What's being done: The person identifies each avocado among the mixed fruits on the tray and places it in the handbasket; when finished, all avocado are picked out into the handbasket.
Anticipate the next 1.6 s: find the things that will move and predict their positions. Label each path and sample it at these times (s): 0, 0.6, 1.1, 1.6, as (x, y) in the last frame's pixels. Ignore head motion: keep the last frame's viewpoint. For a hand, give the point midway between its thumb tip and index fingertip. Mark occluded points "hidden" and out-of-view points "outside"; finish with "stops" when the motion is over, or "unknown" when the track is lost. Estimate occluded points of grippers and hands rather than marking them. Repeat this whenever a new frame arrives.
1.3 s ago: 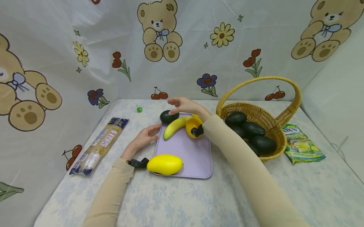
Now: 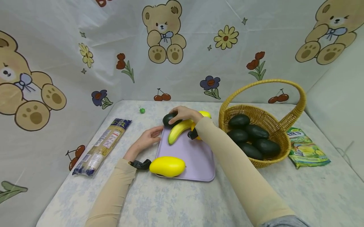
dark green avocado: (172, 120) (162, 108) (183, 107) (239, 121)
right hand: (170, 118) (161, 107) (181, 107) (236, 120)

